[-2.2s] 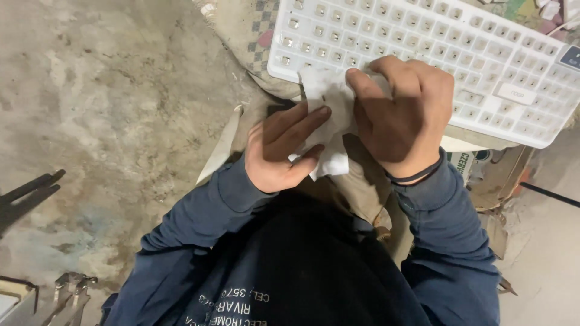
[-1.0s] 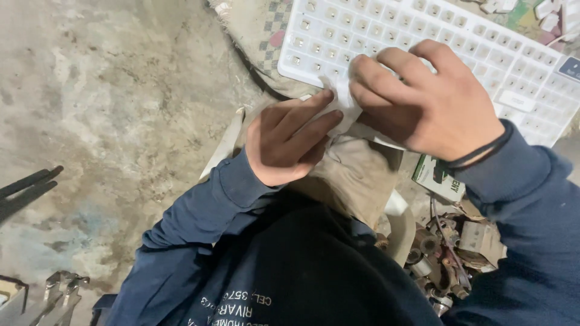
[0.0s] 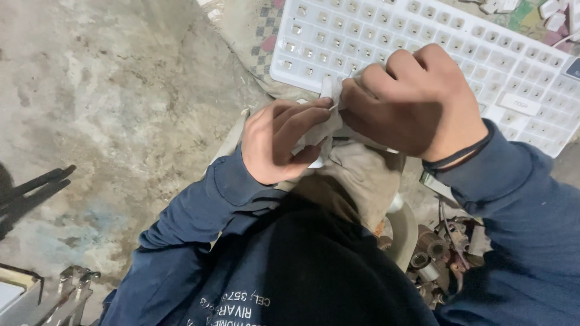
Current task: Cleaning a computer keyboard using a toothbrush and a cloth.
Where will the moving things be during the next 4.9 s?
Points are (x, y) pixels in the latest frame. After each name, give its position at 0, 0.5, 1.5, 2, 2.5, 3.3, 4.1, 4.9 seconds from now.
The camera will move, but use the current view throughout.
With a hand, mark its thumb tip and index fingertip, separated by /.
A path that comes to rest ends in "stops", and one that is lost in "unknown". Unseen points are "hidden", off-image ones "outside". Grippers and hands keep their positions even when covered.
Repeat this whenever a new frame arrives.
white cleaning cloth: (328, 120) (330, 116) (380, 148) (369, 156) (363, 157) (352, 144) (338, 120) (332, 141)
left hand: (313, 147)/(322, 111) (312, 140)/(321, 106) (346, 171)/(364, 160) (340, 156)/(352, 133) (337, 155)/(354, 130) (323, 152)/(342, 127) (309, 148)/(318, 123) (298, 144)/(306, 115)
right hand: (354, 99)/(357, 88) (363, 101)/(357, 84) (411, 146)/(412, 132) (401, 118)/(403, 92) (378, 131)/(396, 108) (359, 133)/(390, 100) (353, 106)/(346, 88) (346, 111)/(309, 88)

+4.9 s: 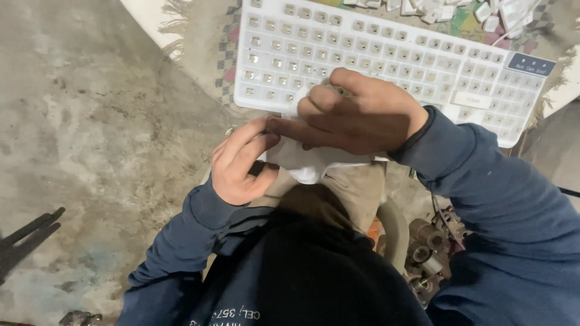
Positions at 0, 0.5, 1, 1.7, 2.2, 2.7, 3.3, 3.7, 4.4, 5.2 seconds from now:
white cleaning cloth: (301, 156) (295, 152) (293, 154) (297, 201) (295, 191) (288, 179) (276, 197) stops
green toothbrush with blue bristles: hidden hidden hidden hidden hidden (470, 60) (348, 124) (344, 120) (348, 122) (351, 131)
left hand: (272, 162)/(272, 136) (279, 155)/(265, 132) (281, 155)/(262, 125) (278, 177)/(279, 147) (283, 185)/(302, 171) (275, 173)/(292, 146) (268, 191)/(282, 168) (267, 190)/(283, 168) (265, 190)/(280, 170) (265, 190)/(281, 172)
right hand: (310, 126)/(269, 111) (300, 114)/(269, 108) (298, 111)/(264, 104) unknown

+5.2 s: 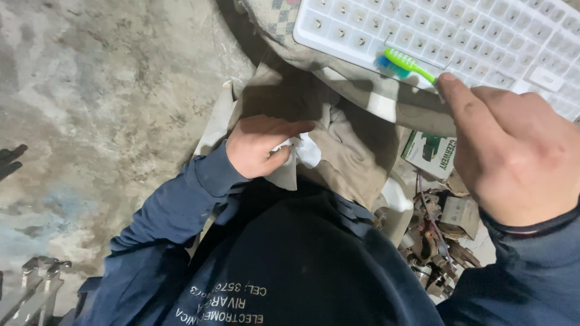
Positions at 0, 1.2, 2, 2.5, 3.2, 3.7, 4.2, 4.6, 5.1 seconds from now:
white cleaning cloth: (295, 156) (310, 150) (354, 110) (372, 57) (359, 92) (389, 105) (404, 112) (376, 117) (361, 176)
green toothbrush with blue bristles: (432, 80) (530, 90) (542, 119) (545, 123) (537, 128) (528, 146) (516, 158) (525, 148) outside
left hand: (286, 146)/(311, 126) (282, 154)/(300, 144) (348, 84)/(387, 56) (360, 89)/(391, 71) (347, 81)/(377, 60) (376, 88)/(406, 70) (399, 87)/(434, 80) (374, 95)/(402, 92) (359, 162)/(392, 155)
right hand: (477, 117)/(442, 76) (532, 129)/(543, 103) (542, 144)/(555, 120) (547, 143)/(552, 125) (541, 147)/(542, 131) (523, 163)/(527, 144) (523, 170)/(515, 150) (536, 156)/(528, 137) outside

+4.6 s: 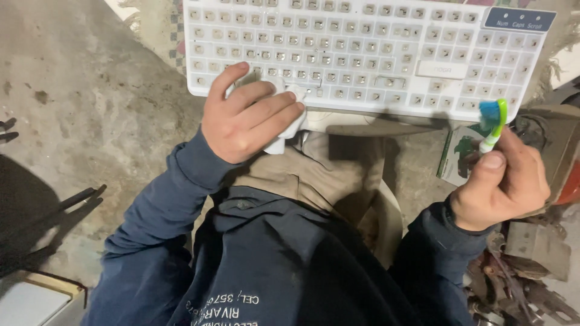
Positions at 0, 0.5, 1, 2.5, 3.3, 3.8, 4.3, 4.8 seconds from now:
white cleaning cloth: (285, 129) (291, 184) (297, 154) (328, 93) (366, 106) (372, 95) (339, 95) (352, 87)
green toothbrush with blue bristles: (492, 139) outside hidden hidden hidden hidden hidden hidden
left hand: (280, 110)/(302, 102) (294, 172)/(317, 162) (275, 170)/(294, 139) (218, 89)/(184, 52) (224, 93)/(187, 55) stops
right hand: (498, 147)/(501, 125) outside (533, 13)/outside (309, 112)/(297, 96) (354, 114)/(356, 105) (299, 126)/(282, 94) (291, 104)/(306, 71) (317, 109)/(326, 62)

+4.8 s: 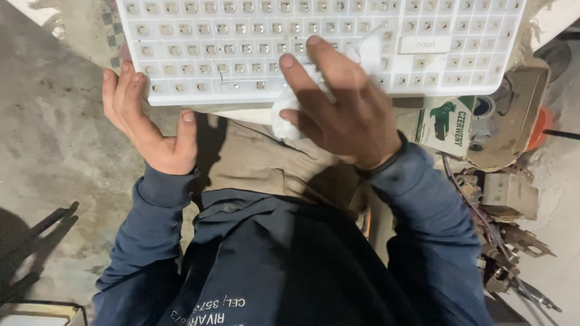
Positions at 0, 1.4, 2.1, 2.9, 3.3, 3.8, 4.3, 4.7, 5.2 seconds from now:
white cleaning cloth: (324, 87) (294, 102) (283, 101) (330, 98) (297, 116) (292, 120) (403, 107) (319, 115) (438, 108)
left hand: (189, 110)/(138, 76) (195, 115)/(149, 86) (195, 115)/(148, 86) (194, 114)/(144, 82) (192, 117)/(145, 87) (189, 119)/(141, 91) (191, 122)/(145, 95) (193, 122)/(149, 95) (196, 115)/(161, 90)
right hand: (291, 114)/(291, 65) (269, 115)/(255, 101) (223, 154)/(207, 102) (272, 136)/(261, 120) (305, 147)/(314, 102) (327, 119)/(331, 96) (432, 114)/(450, 98) (348, 119)/(348, 106) (482, 108)/(501, 102)

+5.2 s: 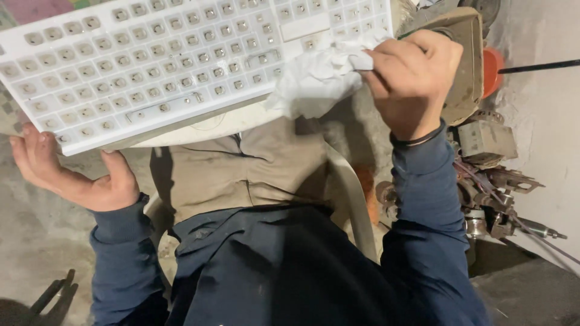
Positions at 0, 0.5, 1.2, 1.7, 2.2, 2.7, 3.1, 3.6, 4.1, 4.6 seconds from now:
white cleaning cloth: (319, 80) (313, 80) (148, 135) (297, 79) (300, 79) (306, 71) (308, 73) (319, 96) (294, 90) (296, 96)
left hand: (101, 150)/(43, 136) (103, 151)/(53, 133) (97, 147)/(53, 128) (90, 155)/(13, 132) (89, 138)/(15, 123) (91, 142)/(6, 129) (90, 143)/(13, 133) (91, 151)/(5, 142) (91, 150)/(16, 142) (90, 149)/(22, 140)
right hand: (360, 68)/(369, 57) (349, 81)/(349, 67) (186, 130)/(158, 116) (317, 79)/(331, 53) (327, 78)/(343, 32) (324, 73)/(342, 57) (334, 67)/(344, 39) (344, 99)/(340, 73) (325, 73)/(321, 52) (322, 88)/(319, 55)

